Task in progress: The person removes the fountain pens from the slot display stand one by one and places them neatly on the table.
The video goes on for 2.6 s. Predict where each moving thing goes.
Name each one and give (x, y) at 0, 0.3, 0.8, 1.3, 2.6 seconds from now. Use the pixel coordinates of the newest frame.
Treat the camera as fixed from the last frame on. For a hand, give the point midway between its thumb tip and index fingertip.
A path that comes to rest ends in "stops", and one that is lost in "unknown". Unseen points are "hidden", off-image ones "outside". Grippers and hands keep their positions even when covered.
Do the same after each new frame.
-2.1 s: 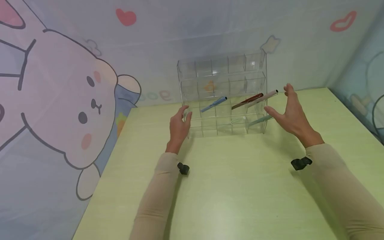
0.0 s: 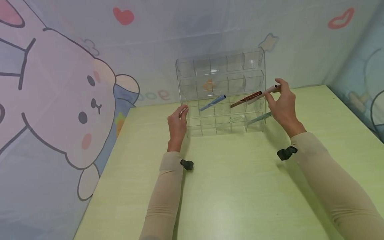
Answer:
pale pink fountain pen: (263, 94) (267, 92) (275, 86) (272, 87) (243, 115)
right hand: (264, 88) (267, 86) (276, 81) (276, 83) (243, 105)

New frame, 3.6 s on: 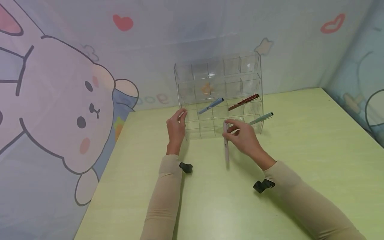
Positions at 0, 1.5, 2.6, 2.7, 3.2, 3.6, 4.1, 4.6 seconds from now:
pale pink fountain pen: (226, 144) (223, 166) stops
right hand: (220, 127) (215, 149) (217, 150) (217, 149) (217, 150) (217, 148) (221, 137) (231, 123)

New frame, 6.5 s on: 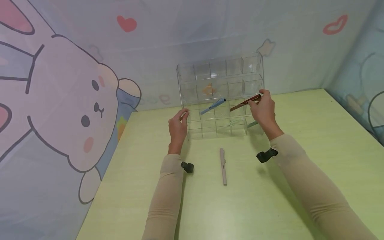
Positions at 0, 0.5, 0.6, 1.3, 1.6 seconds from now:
dark red fountain pen: (246, 103) (246, 102) (246, 101) (256, 94) (261, 92)
right hand: (250, 96) (249, 97) (250, 96) (258, 90) (263, 88)

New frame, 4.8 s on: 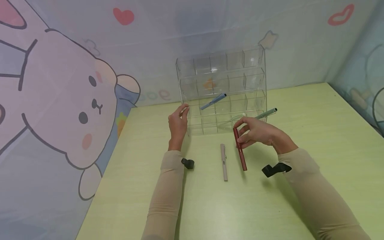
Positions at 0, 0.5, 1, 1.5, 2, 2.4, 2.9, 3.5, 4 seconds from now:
dark red fountain pen: (240, 149) (235, 157) (234, 160) (234, 161) (236, 161) (233, 162) stops
right hand: (233, 133) (227, 142) (227, 145) (226, 147) (229, 147) (226, 148) (226, 148) (227, 145) (230, 132)

